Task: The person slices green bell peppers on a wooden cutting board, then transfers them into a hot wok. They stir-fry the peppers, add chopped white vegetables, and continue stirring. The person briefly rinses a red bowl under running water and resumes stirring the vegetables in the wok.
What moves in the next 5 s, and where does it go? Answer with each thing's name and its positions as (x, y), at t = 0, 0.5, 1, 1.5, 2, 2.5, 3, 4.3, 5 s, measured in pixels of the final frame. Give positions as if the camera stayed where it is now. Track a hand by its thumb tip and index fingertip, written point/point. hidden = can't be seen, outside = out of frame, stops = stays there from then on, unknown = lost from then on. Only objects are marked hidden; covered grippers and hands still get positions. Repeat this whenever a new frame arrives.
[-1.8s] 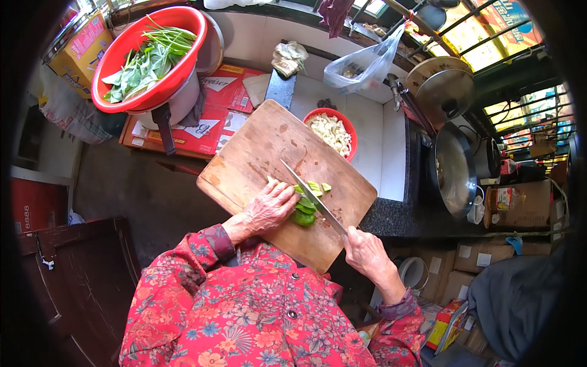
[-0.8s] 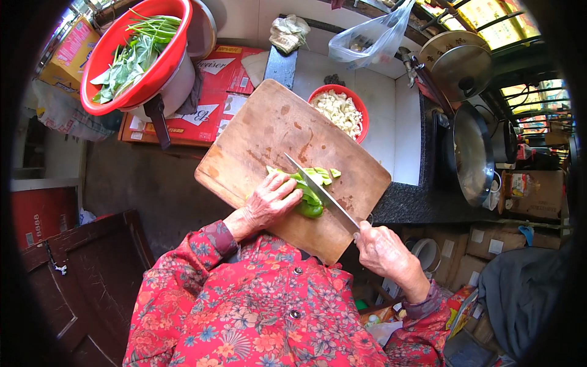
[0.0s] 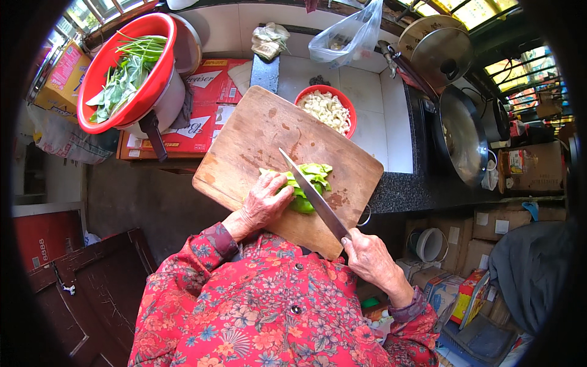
large kitchen knife with wooden handle: (321, 206) (300, 196) (323, 183) (327, 198) (326, 197) (318, 189) (321, 200) (308, 200) (317, 193)
green bell pepper pieces: (303, 191) (306, 189) (308, 182) (306, 182) (306, 182) (306, 182) (304, 181) stops
left hand: (290, 198)/(291, 190) (291, 202)/(291, 190) (293, 208)/(297, 185) (289, 204)/(292, 177) (288, 205)/(291, 188) (289, 207)/(291, 185) (278, 204)/(283, 185) (279, 206)/(281, 192) (277, 198)/(286, 187)
right hand: (345, 240)/(352, 240) (326, 237)/(330, 230) (339, 216)/(343, 214) (350, 235)/(354, 235) (354, 226)/(361, 223) (339, 219)/(345, 219) (349, 235)/(354, 235) (333, 231)/(340, 230) (336, 231)/(343, 230)

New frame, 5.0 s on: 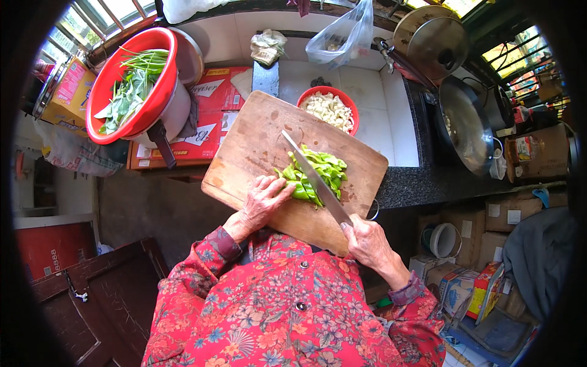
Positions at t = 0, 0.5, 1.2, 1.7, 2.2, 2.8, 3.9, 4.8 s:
large kitchen knife with wooden handle: (323, 191) (319, 204) (311, 184) (293, 189) (311, 194) (287, 187) (300, 202) (377, 179)
left hand: (284, 199)/(293, 187) (281, 204)/(289, 191) (282, 204)/(287, 190) (281, 202)/(288, 191) (278, 201)/(284, 191) (280, 198)/(283, 190) (274, 197)/(277, 189) (300, 183)/(277, 160)
right hand: (344, 227)/(351, 226) (350, 232)/(357, 231) (335, 217)/(340, 214) (327, 225)/(333, 224) (337, 228)/(345, 226) (319, 220)/(323, 219) (330, 234)/(338, 235) (380, 208)/(377, 215)

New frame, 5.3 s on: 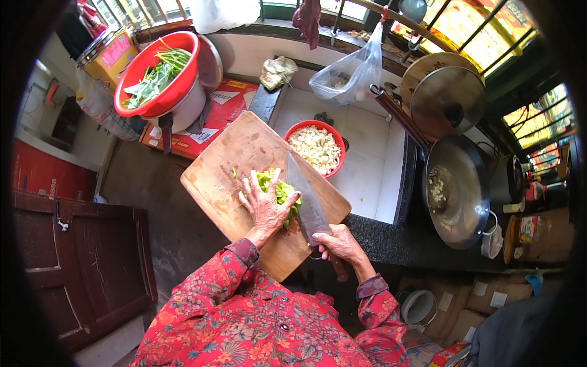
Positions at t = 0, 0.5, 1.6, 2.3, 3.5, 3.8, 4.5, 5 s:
large kitchen knife with wooden handle: (310, 209) (288, 225) (309, 234) (468, 212) (270, 225) (244, 212) (312, 236) (326, 229)
green bell pepper pieces: (277, 193) (274, 192) (294, 187) (452, 193) (444, 192) stops
left hand: (296, 196)/(277, 171) (288, 199)/(276, 181) (306, 192)/(301, 180) (458, 176)/(452, 170) (230, 177)/(234, 167) (250, 179)/(251, 171) (235, 171)/(239, 167) (251, 172)/(253, 170)
right hand: (317, 235)/(318, 242) (294, 246)/(295, 253) (305, 251)/(305, 256) (455, 227)/(449, 237) (279, 256)/(277, 259) (245, 238)/(245, 245) (298, 263)/(290, 269) (324, 255)/(324, 262)

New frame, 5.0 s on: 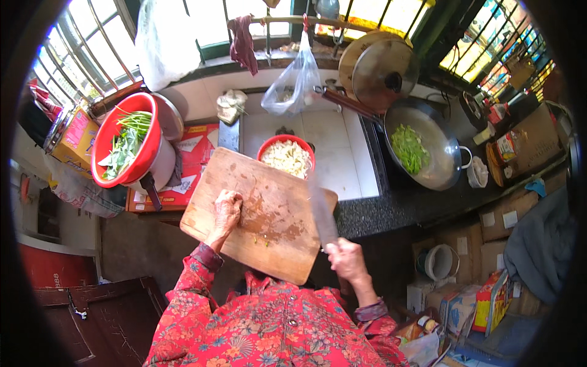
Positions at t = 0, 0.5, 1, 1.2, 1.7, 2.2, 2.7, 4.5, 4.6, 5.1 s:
large kitchen knife with wooden handle: (323, 218) (265, 195) stops
metal spatula with dark handle: hidden outside outside outside outside outside outside (449, 186) (451, 171) (457, 185)
left hand: (239, 200)/(240, 198) (241, 208)/(242, 203) (360, 162)/(361, 160) (415, 140)/(416, 138) (263, 172)/(266, 163) (206, 279)/(203, 272) (196, 248)/(190, 242) (256, 222)/(254, 210) (242, 230)/(239, 219) (226, 231)/(221, 222)
right hand: (331, 244)/(334, 250) (279, 225)/(288, 211) (334, 242)/(336, 233) (356, 236)/(356, 227) (339, 134)/(334, 126) (330, 14)/(337, 5) outside (458, 208)/(451, 196) (451, 190)/(446, 181) (462, 207)/(455, 199)

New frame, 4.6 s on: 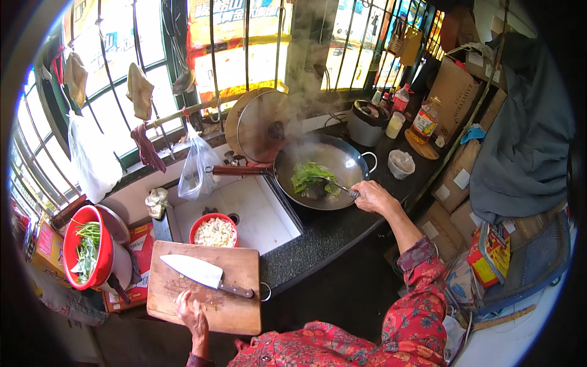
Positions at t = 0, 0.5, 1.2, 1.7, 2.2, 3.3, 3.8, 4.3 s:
metal spatula with dark handle: (338, 185) (345, 195) (328, 209) (327, 191) (343, 173) (327, 213) (321, 191) (330, 201)
left hand: (195, 303)/(189, 295) (186, 309)/(180, 302) (183, 319)/(170, 309) (187, 331)/(172, 324) (180, 322)/(171, 318) (191, 326)/(185, 324) (207, 324)/(214, 323) (208, 327)/(208, 322)
right hand: (361, 198)/(354, 193) (377, 207)/(368, 203) (359, 217)/(350, 211) (348, 202)/(344, 194) (346, 194)/(348, 189) (366, 222)/(358, 211) (344, 203)/(337, 194) (364, 217)/(357, 202)

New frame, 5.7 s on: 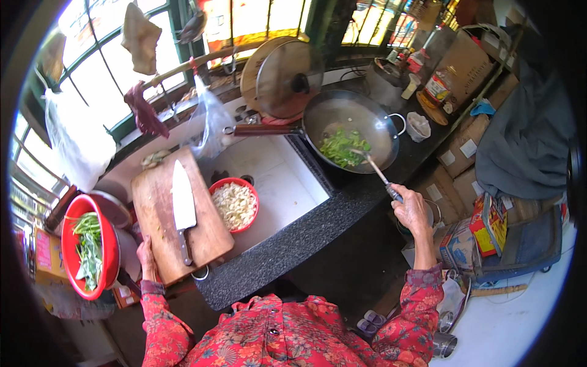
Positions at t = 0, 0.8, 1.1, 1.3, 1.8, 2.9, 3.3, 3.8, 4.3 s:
metal spatula with dark handle: (377, 170) (375, 163) (362, 157) (363, 151) (382, 159) (350, 150) (363, 150) (356, 144) (374, 156)
maroon cloth rag: (144, 111) (144, 111) (144, 111) (144, 111) (144, 111) (144, 111) (148, 105) (106, 137) (276, 253)
left hand: (148, 235)/(154, 239) (149, 244)/(154, 245) (155, 253)/(148, 248) (159, 261)/(148, 256) (211, 176)/(204, 153) (250, 165)/(241, 141) (154, 105)/(142, 111) (111, 121)/(123, 121) (255, 247)/(260, 255)
right hand: (398, 203)/(395, 186) (400, 191)/(392, 177) (382, 182)/(377, 168) (375, 169)/(372, 160) (399, 180)/(396, 174) (369, 178)/(367, 163) (387, 181)/(387, 165) (367, 173)/(366, 162) (278, 247)/(274, 240)

